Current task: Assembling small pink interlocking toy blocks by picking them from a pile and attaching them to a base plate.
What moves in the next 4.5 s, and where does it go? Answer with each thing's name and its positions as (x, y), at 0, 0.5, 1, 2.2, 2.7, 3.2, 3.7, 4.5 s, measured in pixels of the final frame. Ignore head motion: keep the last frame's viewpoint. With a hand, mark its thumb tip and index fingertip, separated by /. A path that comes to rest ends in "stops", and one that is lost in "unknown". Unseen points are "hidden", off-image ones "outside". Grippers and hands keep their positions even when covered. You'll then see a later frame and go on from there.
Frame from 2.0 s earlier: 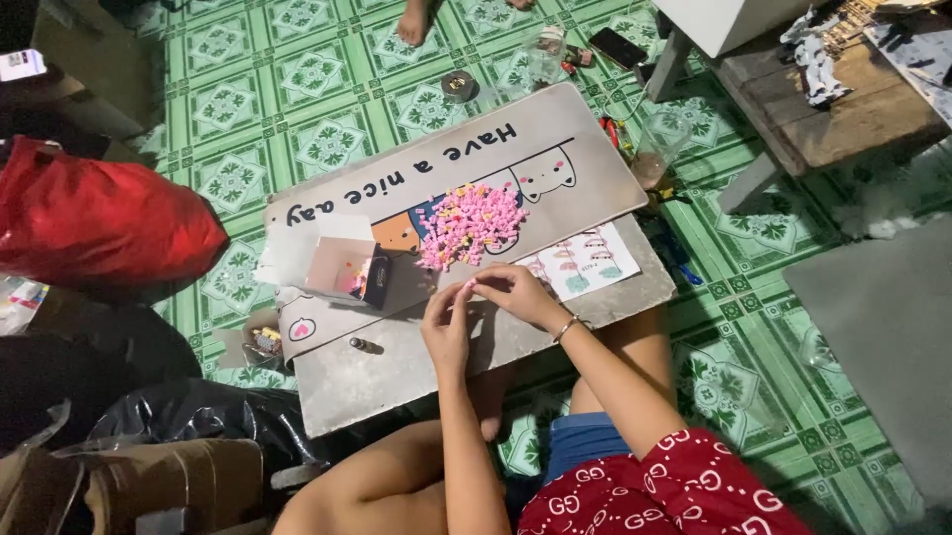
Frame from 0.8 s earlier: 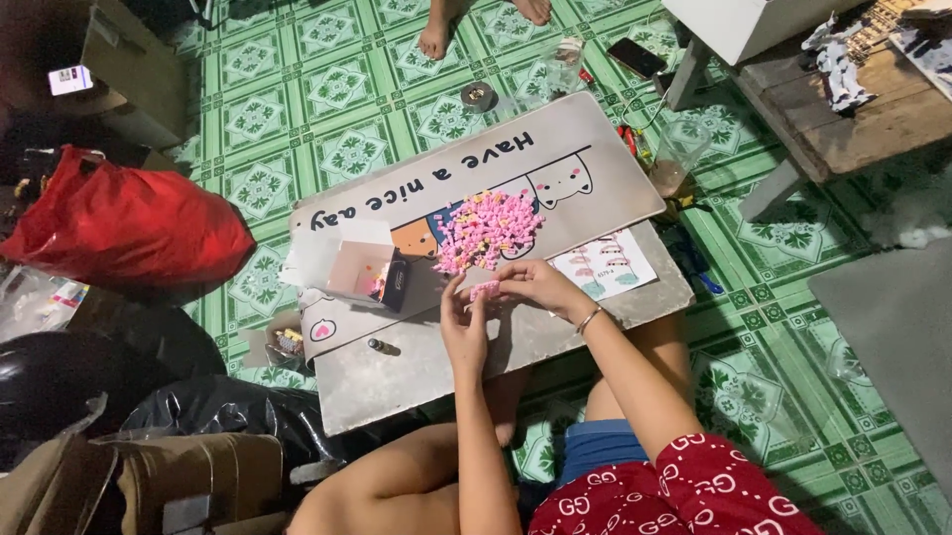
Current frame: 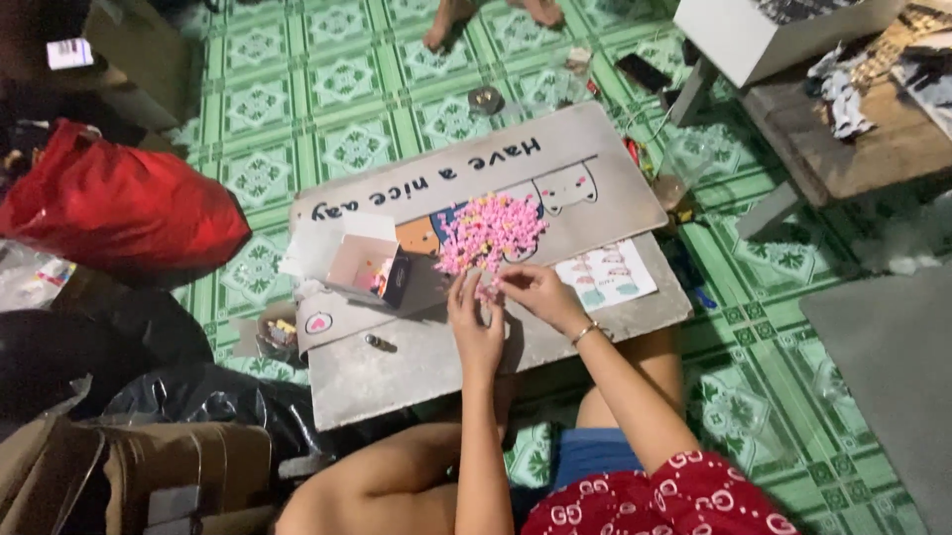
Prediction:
left hand: (493, 300)/(480, 272) (498, 303)/(488, 287) (490, 302)/(487, 289) (487, 297)/(459, 280) (484, 296)/(476, 287) stops
right hand: (491, 287)/(493, 275) (491, 292)/(490, 281) (494, 283)/(495, 279) (494, 296)/(481, 281) (491, 290)/(487, 282) (500, 274)/(503, 243) (490, 283)/(488, 279) (500, 265)/(504, 258)

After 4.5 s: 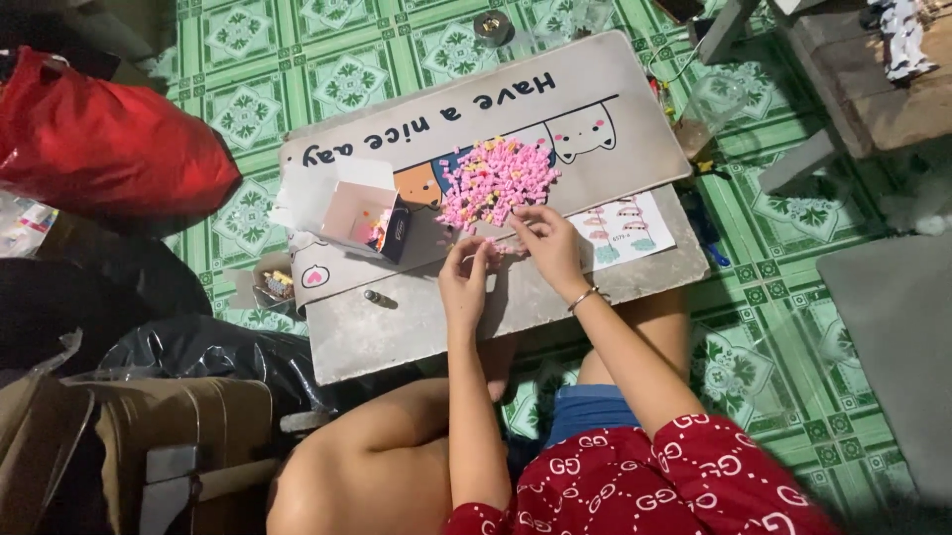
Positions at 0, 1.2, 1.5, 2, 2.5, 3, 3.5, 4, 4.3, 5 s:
small pink block assembly: (501, 248) (483, 244) (485, 243) (486, 239) (492, 241) (493, 246) (473, 237) (473, 248) (479, 248) (494, 241)
right hand: (510, 220)/(513, 212) (494, 252)/(491, 241) (495, 250)/(490, 239) (504, 233)/(496, 203) (497, 241)/(492, 233) (505, 231)/(503, 212) (489, 255)/(488, 234) (494, 244)/(489, 237) (497, 245)/(491, 241) (503, 240)/(500, 232)

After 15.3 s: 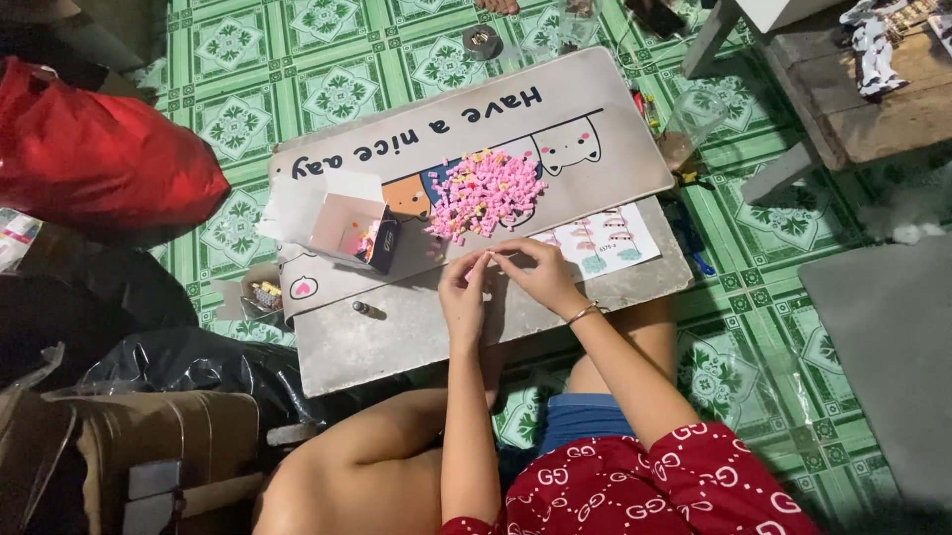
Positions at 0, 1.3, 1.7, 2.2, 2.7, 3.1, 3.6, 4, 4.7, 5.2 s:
left hand: (492, 257)/(489, 252) (474, 249)/(473, 232) (473, 257)/(462, 229) (479, 253)/(470, 225) (485, 253)/(479, 249) (486, 258)/(483, 254) (485, 258)/(482, 250) (483, 255)/(479, 248) (489, 257)/(483, 240) (492, 262)/(493, 251)
right hand: (494, 259)/(492, 250) (509, 243)/(500, 221) (489, 266)/(480, 247) (484, 270)/(483, 251) (490, 268)/(487, 250) (488, 269)/(485, 256) (491, 266)/(486, 252) (489, 265)/(486, 251) (500, 259)/(500, 252) (498, 255)/(496, 255)

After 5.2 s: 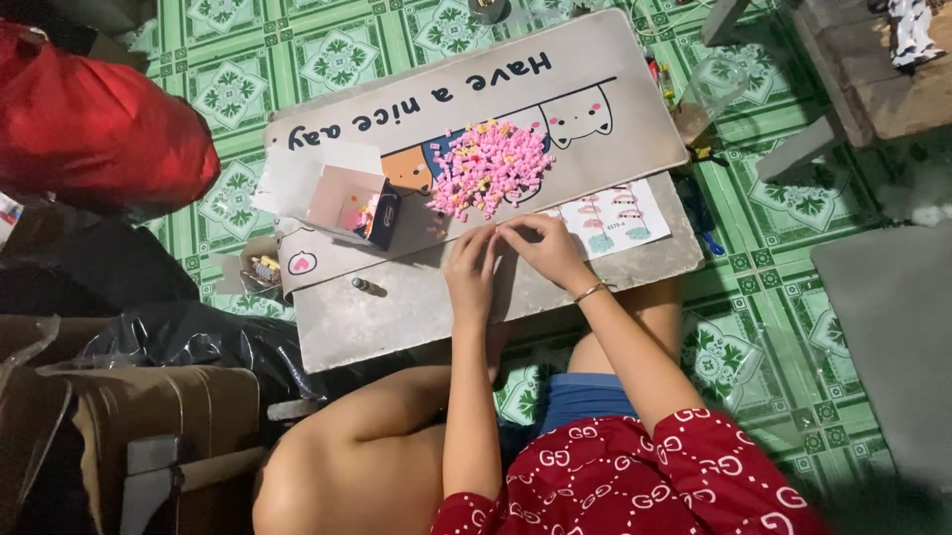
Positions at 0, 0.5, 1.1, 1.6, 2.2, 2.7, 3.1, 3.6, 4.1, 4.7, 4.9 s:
left hand: (495, 237)/(495, 226) (493, 241)/(495, 230) (472, 235)/(465, 218) (485, 240)/(484, 233) (487, 238)/(484, 232) (464, 235)/(442, 208) (493, 241)/(494, 226) (506, 239)/(504, 210) (504, 236)/(485, 204) stops
right hand: (501, 230)/(499, 230) (500, 231)/(500, 227) (494, 215)/(497, 212) (502, 235)/(490, 220) (504, 224)/(503, 214) (519, 216)/(512, 207) (504, 229)/(495, 225) (507, 227)/(491, 201) (506, 230)/(494, 193) (514, 223)/(500, 189) (535, 214)/(517, 189)

